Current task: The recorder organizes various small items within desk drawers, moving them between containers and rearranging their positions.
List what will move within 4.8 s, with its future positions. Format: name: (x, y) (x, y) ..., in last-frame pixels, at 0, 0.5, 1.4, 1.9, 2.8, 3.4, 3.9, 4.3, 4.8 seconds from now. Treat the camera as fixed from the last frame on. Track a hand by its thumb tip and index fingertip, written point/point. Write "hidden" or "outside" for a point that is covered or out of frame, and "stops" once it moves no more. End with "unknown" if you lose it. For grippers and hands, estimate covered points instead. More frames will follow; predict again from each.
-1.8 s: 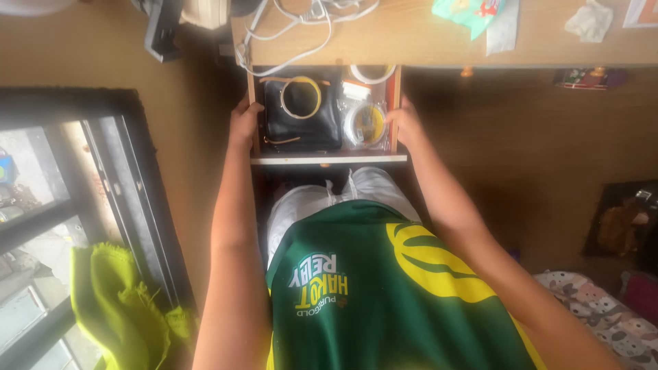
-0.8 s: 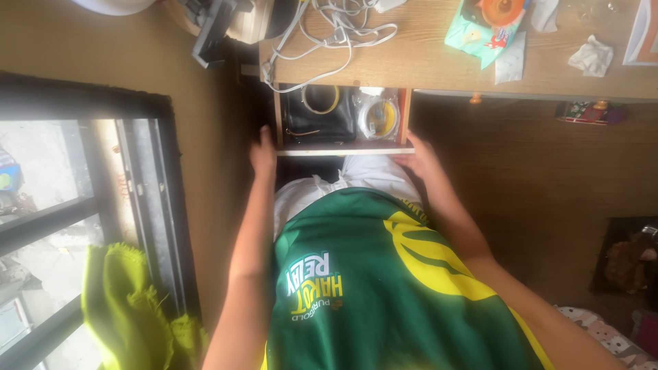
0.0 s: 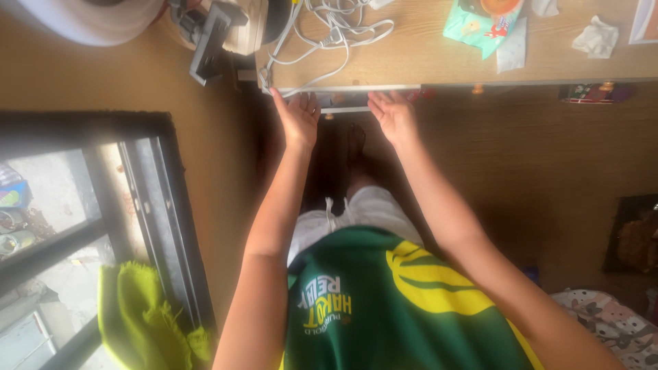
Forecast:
wooden drawer with tape rolls and black pouch: (345, 89) (347, 76) stops
wooden drawer with cosmetics: (337, 104) (337, 104) (331, 81) (331, 85) (338, 86) (341, 85) (340, 84) (341, 86) (345, 90)
pale pink power bank with strap: hidden (308, 79) (308, 79) (308, 79) (322, 92) (326, 93) (319, 95) stops
left hand: (271, 93)/(301, 93) (310, 104)/(311, 107) (285, 99)/(287, 119) (254, 82)/(253, 86) (301, 81)/(298, 73) (313, 87)/(312, 77) (282, 89)/(280, 78) (288, 83)/(271, 70) (272, 97)/(268, 89)
right hand: (384, 103)/(392, 89) (379, 93)/(380, 99) (377, 96)/(371, 97) (378, 100)/(372, 100) (379, 104)/(375, 102) (383, 101)/(379, 100) (385, 100)/(378, 100) (386, 100)/(382, 101) (390, 104)/(386, 103)

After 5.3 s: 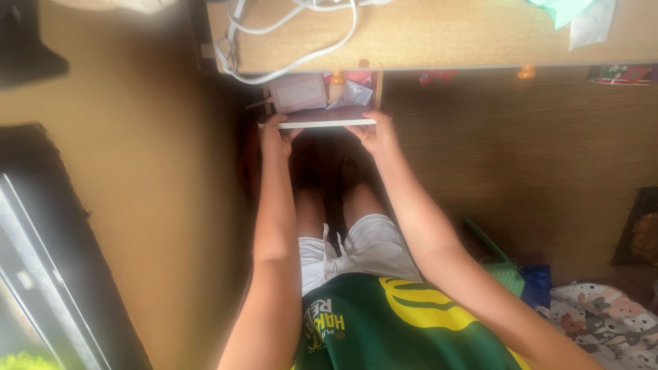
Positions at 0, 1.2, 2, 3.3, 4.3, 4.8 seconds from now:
wooden drawer with cosmetics: (321, 102) (337, 163) (328, 157) (331, 147) (417, 225) (455, 199)
left hand: (280, 111)/(284, 106) (296, 206)/(298, 197) (281, 189)/(284, 183) (279, 172)/(258, 181) (344, 253)/(325, 228) (368, 236)/(356, 176)
right hand: (365, 113)/(362, 107) (376, 197)/(369, 193) (371, 187)/(362, 187) (380, 157)/(375, 159) (463, 254)/(455, 229) (509, 236)/(500, 206)

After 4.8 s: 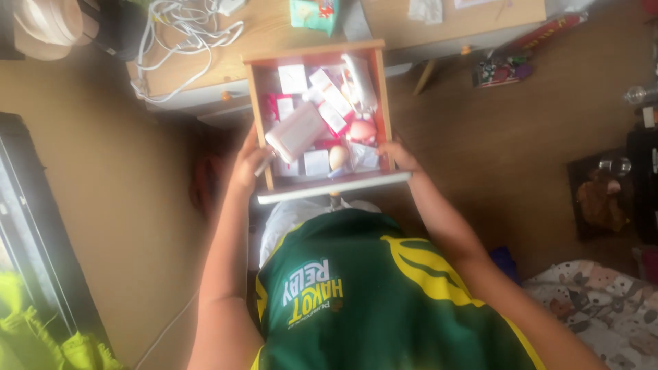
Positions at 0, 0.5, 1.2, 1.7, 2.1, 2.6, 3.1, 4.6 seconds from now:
wooden drawer with cosmetics: (323, 121) (326, 82) (327, 67) (330, 62) stops
pale pink power bank with strap: (296, 131) (296, 131) (276, 49) hidden hidden hidden hidden hidden
small square white box: (292, 78) (292, 78) (292, 78) (292, 78) (292, 78) (292, 78) outside (285, 10)
long pink and white carton: (281, 107) (281, 107) (281, 107) (281, 107) (281, 107) (279, 14) (277, 15) (285, 26)
left hand: (269, 152)/(260, 120) (272, 111)/(259, 91) (275, 96)/(264, 84) (276, 91)/(266, 80) (282, 88)/(264, 77) (306, 82)/(307, 77) (301, 82)/(305, 74) (295, 107)/(306, 57)
right hand: (379, 150)/(370, 132) (371, 100)/(363, 92) (321, 104)/(289, 77) (352, 3)/outside outside (330, 53)/(313, 26) (301, 32)/(288, 22) (281, 34)/(299, 27)

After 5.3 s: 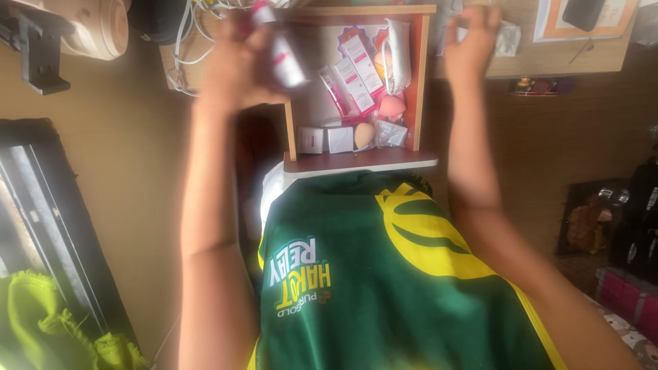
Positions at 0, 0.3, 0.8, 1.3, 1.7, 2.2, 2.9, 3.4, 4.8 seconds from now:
small square white box: (460, 35) (431, 46) stops
long pink and white carton: (280, 49) (262, 104) (262, 78) (308, 51) (293, 61) (293, 61) hidden hidden hidden
pair of long white and pink cartons: (358, 75) (346, 74) (333, 81) (373, 63) (364, 64) (306, 52) (289, 53) stops
pink lip gloss tube: (334, 92) (334, 92) (334, 92) (334, 92) (328, 96) (320, 101) (324, 99) (326, 97) hidden
small white cube box: (340, 140) (340, 140) (340, 140) (340, 140) (340, 140) (340, 140) (340, 140) (340, 140) (320, 129)
white soft packet: (399, 54) (399, 54) (399, 54) (399, 54) (399, 54) (399, 54) (368, 36) (377, 47) (377, 47)
left hand: (283, 99)/(279, 29) (267, 134)/(269, 87) (272, 106)/(264, 47) (311, 101)/(323, 55) (341, 107)/(343, 100) (316, 124)/(317, 114) (305, 95)/(299, 64) (319, 110)/(325, 101) (310, 103)/(309, 101)
right hand: (455, 23)/(465, 15) (359, 97)/(354, 67) (349, 103)/(358, 42) (390, 63)/(381, 46) (387, 63)/(370, 48) (311, 68)/(332, 26) (347, 68)/(345, 67) (350, 111)/(348, 98) (333, 136)/(333, 116)

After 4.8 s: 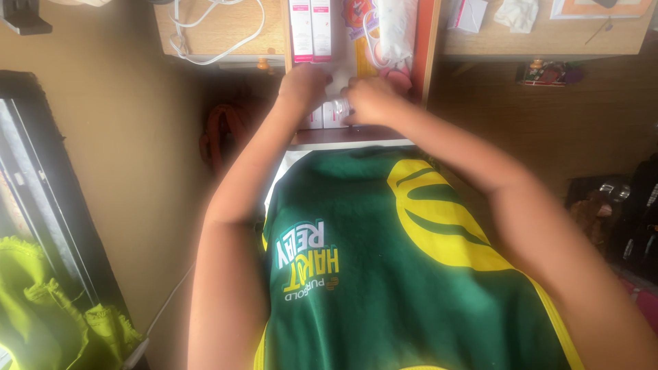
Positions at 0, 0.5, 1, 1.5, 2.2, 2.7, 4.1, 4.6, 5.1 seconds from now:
pink lip gloss tube: hidden hidden (322, 78) (338, 119) (337, 125) (330, 102) stops
small white cube box: (335, 114) (334, 115) (333, 94) hidden hidden (319, 77) stops
white soft packet: (398, 29) (398, 29) (398, 29) (398, 29) (399, 18) (364, 65) outside outside outside
white four-hole sponge holder: (374, 39) (374, 39) (374, 39) (374, 39) (374, 39) hidden (381, 16) outside (321, 65)
orange and purple paper badge: (398, 16) (398, 16) (398, 16) (398, 16) (398, 16) (398, 16) (398, 16) (398, 16) (366, 11)
left hand: (326, 86)/(325, 85) (321, 73)/(314, 81) (327, 84)/(316, 78) (342, 93)/(331, 78) (345, 98)/(344, 96) (362, 64)/(349, 47) (364, 42)/(373, 23) (317, 22)/(322, 12) (304, 46)/(300, 50)
right hand: (348, 123)/(348, 101) (344, 124)/(340, 96) (332, 109)/(326, 68) (351, 97)/(350, 76) (387, 56)/(386, 33) (383, 81)/(383, 50) (479, 8)/outside (406, 22)/(398, 15) (370, 12)/outside

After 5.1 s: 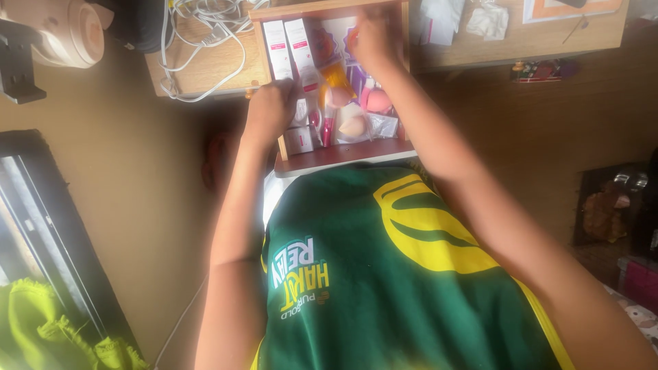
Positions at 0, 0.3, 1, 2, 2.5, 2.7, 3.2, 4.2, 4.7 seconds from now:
white four-hole sponge holder: (311, 111) (318, 112) (348, 120) (344, 125) (341, 71) (328, 48) (350, 51) (330, 55) (333, 49)
orange and purple paper badge: (353, 41) (354, 46) (354, 59) (324, 30) stops
pink makeup sponge: (376, 100) (376, 100) (376, 100) (376, 100) (376, 100) (376, 100) (371, 105) (335, 31) (339, 31)
left hand: (296, 88)/(293, 91) (306, 93)/(302, 97) (347, 97)/(348, 96) (336, 111)/(337, 109) (327, 69)/(326, 68) (314, 64)/(318, 61) (330, 62)/(328, 49) (326, 83)/(322, 76) (352, 114)/(350, 98)
right hand: (358, 41)/(363, 16) (358, 60)/(370, 31) (369, 58)/(363, 38) (333, 42)/(337, 20) (365, 82)/(371, 67) (370, 92)/(377, 72) (375, 109)/(372, 93) (349, 42)/(329, 22) (385, 53)/(382, 38)

